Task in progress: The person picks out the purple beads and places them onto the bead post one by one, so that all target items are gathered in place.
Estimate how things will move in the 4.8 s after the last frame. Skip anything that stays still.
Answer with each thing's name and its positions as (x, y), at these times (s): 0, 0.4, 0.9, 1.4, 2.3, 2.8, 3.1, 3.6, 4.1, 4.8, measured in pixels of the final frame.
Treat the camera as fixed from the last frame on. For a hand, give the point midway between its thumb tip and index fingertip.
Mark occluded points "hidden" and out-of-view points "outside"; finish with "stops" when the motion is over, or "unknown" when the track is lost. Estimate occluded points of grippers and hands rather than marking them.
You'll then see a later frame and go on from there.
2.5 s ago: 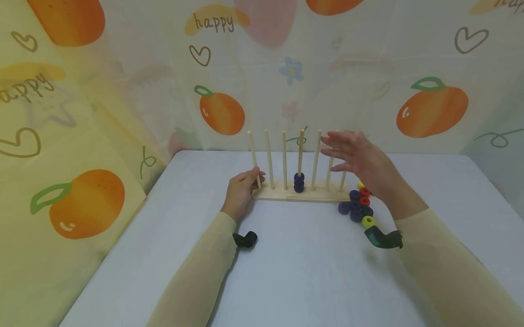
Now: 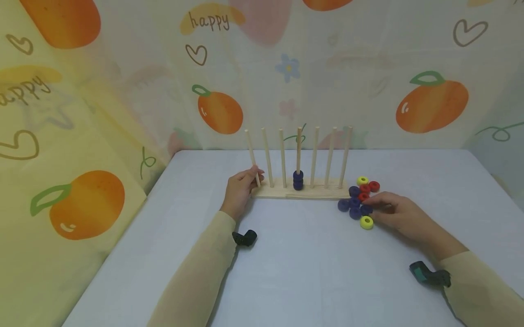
purple bead: (366, 209) (367, 210) (369, 207) (371, 205) (367, 201) (362, 201) (360, 200) (360, 196) (350, 184) (327, 161)
right hand: (359, 210) (358, 210) (359, 207) (360, 207) (356, 203) (352, 203) (350, 203) (349, 199) (339, 187) (319, 164)

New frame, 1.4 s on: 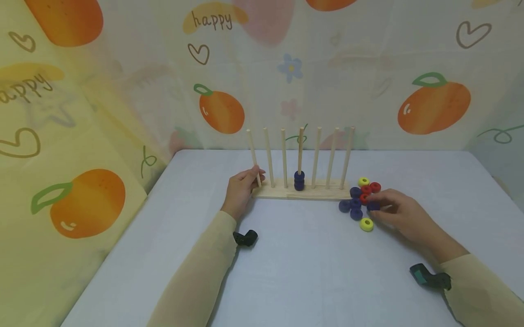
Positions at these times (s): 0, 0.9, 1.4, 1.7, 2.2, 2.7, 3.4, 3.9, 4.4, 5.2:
purple bead: (373, 206) (369, 202) (364, 202) (362, 201) (362, 197) (353, 184) (329, 162) (316, 152) (309, 138) (301, 128)
right hand: (361, 208) (358, 204) (354, 204) (351, 204) (351, 200) (341, 188) (321, 164) (308, 154) (300, 140) (293, 130)

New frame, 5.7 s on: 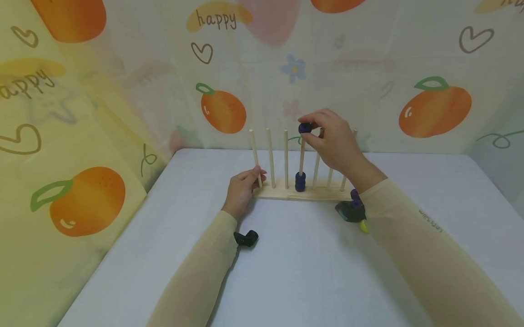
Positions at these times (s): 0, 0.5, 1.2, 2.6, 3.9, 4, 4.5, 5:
purple bead: (305, 128) (305, 129) (301, 171) stops
right hand: (296, 129) (295, 130) (294, 135) (320, 136) (361, 163) (363, 167) (367, 188) (358, 198)

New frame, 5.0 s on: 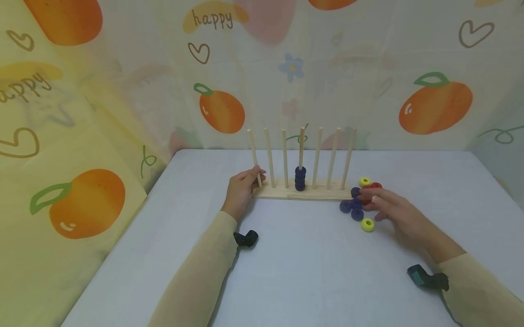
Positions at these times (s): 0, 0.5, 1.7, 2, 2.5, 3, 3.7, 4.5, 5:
purple bead: (357, 204) (357, 204) (360, 210) (362, 208) (359, 205) (357, 204) (349, 193) (322, 165) (310, 145)
right hand: (358, 197) (353, 206) (351, 211) (352, 209) (349, 207) (346, 205) (338, 196) (314, 167) (302, 147)

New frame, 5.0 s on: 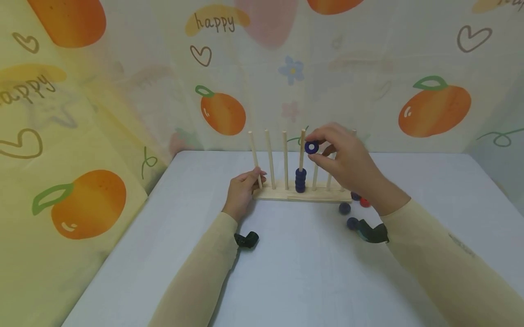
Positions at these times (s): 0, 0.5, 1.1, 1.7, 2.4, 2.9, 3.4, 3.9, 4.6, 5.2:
purple bead: (311, 147) (305, 133) (305, 129) (303, 132) (301, 166) stops
right hand: (303, 149) (297, 136) (295, 131) (295, 133) (294, 136) (296, 139) (304, 140) (328, 131) (348, 157) (355, 185)

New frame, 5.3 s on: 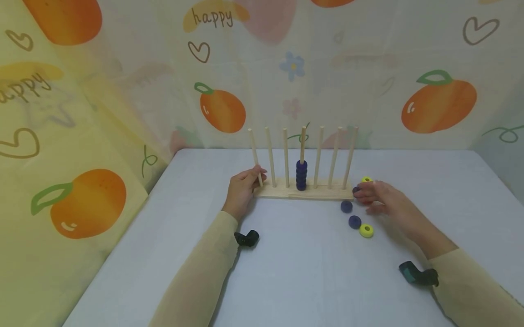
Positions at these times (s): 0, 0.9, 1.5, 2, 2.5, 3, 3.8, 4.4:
purple bead: (357, 192) (358, 192) (357, 203) (356, 207) (358, 205) (360, 204) (359, 200) (355, 196)
right hand: (356, 185) (355, 187) (351, 202) (350, 208) (349, 206) (351, 205) (351, 201) (346, 199)

